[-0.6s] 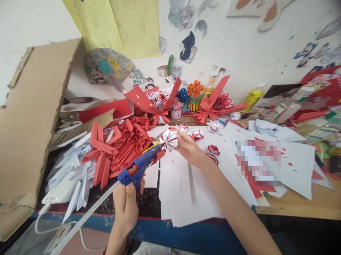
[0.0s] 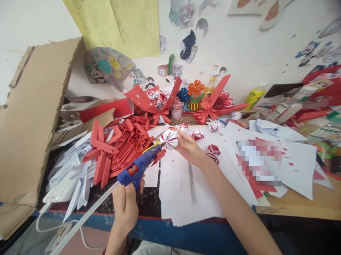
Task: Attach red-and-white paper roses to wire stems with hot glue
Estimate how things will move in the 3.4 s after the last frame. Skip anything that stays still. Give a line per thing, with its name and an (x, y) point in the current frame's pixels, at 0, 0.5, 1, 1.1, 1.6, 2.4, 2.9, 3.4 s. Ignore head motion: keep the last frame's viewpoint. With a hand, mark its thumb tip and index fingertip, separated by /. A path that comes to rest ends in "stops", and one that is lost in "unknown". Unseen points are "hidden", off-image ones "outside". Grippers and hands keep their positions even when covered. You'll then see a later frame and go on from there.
blue hot glue gun: (136, 169) (136, 169) (131, 166) (129, 165) (164, 168) (162, 179) (160, 180) (169, 173)
red-and-white paper rose: (169, 139) (170, 139) (170, 138) (171, 137) (189, 122) stops
small folded red paper piece: (159, 156) (159, 156) (155, 152) (150, 148) (156, 154) (163, 161) (168, 159) (168, 157)
left hand: (129, 180)/(142, 180) (129, 181)/(142, 181) (128, 179)/(138, 188) (128, 179)/(138, 184) (151, 180)/(157, 167) (154, 192)/(156, 181) (145, 190)/(150, 180) (164, 187)/(163, 175)
right hand: (177, 135)/(168, 131) (178, 135)/(168, 132) (177, 135)/(170, 130) (179, 133)/(172, 130) (199, 121)/(193, 117) (201, 121)/(197, 119) (203, 121)/(197, 120) (200, 122)/(197, 119)

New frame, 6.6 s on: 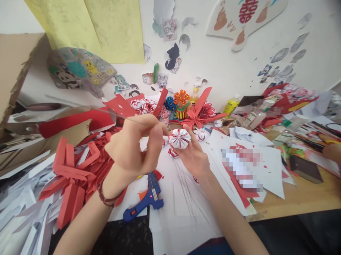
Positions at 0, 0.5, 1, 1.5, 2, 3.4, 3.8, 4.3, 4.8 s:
red-and-white paper rose: (180, 139) (180, 140) (180, 140) (177, 141) (177, 141) (171, 144) (174, 144) (174, 145) (172, 146)
thin wire stem: hidden hidden (143, 140) (171, 123) (172, 126) (167, 128) (172, 129) hidden hidden
right hand: (189, 142)/(186, 126) (190, 142)/(186, 126) (189, 144)/(184, 127) (185, 145)/(182, 131) (183, 145)/(182, 131) (175, 149)/(174, 133) (171, 153)/(183, 139) (169, 154)/(180, 137) (166, 154)/(173, 138)

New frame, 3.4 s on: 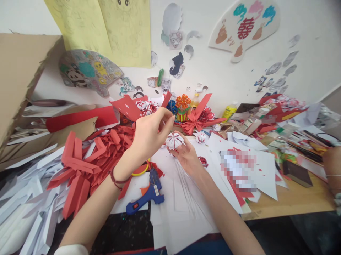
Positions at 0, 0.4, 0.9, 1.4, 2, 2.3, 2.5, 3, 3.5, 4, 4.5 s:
thin wire stem: (174, 126) (178, 127) hidden hidden hidden hidden hidden hidden hidden (205, 147) (202, 150)
left hand: (173, 119)/(172, 121) (175, 121)/(175, 124) (181, 126)/(179, 130) (179, 127)/(178, 130) (183, 131)/(180, 133) (178, 137)/(178, 130) (172, 150)/(179, 135) (175, 145)/(184, 135) (175, 144)/(187, 127) (170, 145)/(185, 131) (169, 152)/(182, 138)
right hand: (178, 146)/(177, 132) (174, 150)/(185, 138) (172, 151)/(183, 136) (170, 151)/(176, 137) (167, 153)/(172, 138) (169, 151)/(173, 138) (171, 149)/(176, 138) (174, 147)/(181, 136) (175, 147)/(184, 135) (175, 147)/(184, 136) (186, 143)/(186, 140)

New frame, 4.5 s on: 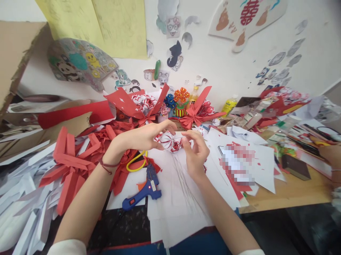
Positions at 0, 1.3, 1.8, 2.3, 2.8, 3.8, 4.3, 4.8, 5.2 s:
red-and-white paper rose: (167, 140) (166, 140) (169, 138) (180, 131) (195, 134) (201, 142) stops
left hand: (165, 147)/(179, 132) (163, 145)/(177, 131) (165, 144)/(181, 126) (162, 125)/(171, 115) (127, 94)/(121, 73) (136, 100)/(139, 90) (137, 102)/(142, 94) (149, 140)/(142, 147) (143, 195)/(140, 187)
right hand: (183, 138)/(182, 135) (181, 137)/(183, 131) (164, 147)/(175, 126) (176, 137)/(185, 123) (193, 138)/(198, 128) (199, 147)/(203, 138) (204, 147)/(211, 136) (212, 169)/(209, 165) (201, 180)/(198, 166)

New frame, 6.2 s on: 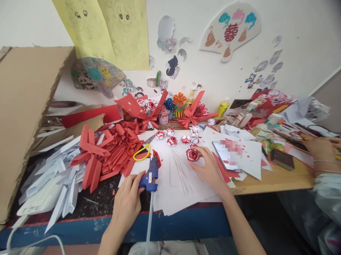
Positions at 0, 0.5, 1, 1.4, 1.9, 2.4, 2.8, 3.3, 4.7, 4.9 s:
blue hot glue gun: (151, 176) (148, 177) (146, 178) (144, 185) (144, 189) (143, 188) (124, 190) (126, 193) (134, 186) (135, 192)
red-and-white paper rose: (193, 155) (186, 154) (169, 159) (155, 172) (155, 172) (155, 172) (155, 172) (153, 176) (159, 166) (161, 164)
small folded red paper piece: (157, 157) (154, 158) (151, 159) (152, 163) (154, 167) (157, 169) (145, 154) (149, 160) stops
left hand: (141, 185)/(145, 172) (137, 187)/(141, 174) (134, 189)/(139, 175) (130, 195)/(137, 179) (131, 198)/(137, 182) (129, 199)/(134, 182) (113, 202)/(119, 185) (114, 205)/(121, 188) (125, 199)/(132, 191) (124, 205)/(129, 192)
right hand: (191, 161)/(191, 148) (192, 149)/(185, 151) (169, 149)/(174, 160) (168, 148)/(164, 147) (155, 159)/(149, 156) (158, 158)/(160, 158) (158, 151)/(157, 150) (159, 188)/(152, 171) (162, 179)/(161, 161) (164, 178)/(160, 161)

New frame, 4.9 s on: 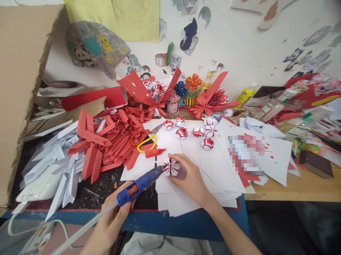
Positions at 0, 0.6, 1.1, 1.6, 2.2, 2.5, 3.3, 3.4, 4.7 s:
red-and-white paper rose: (171, 167) (174, 163) stops
left hand: (125, 203)/(131, 187) (129, 202)/(136, 187) (132, 199)/(138, 188) (138, 195)/(142, 190) (129, 201)/(132, 187) (129, 200)/(135, 186) (131, 200)/(137, 188) (131, 199)/(137, 188) (132, 199)/(140, 192)

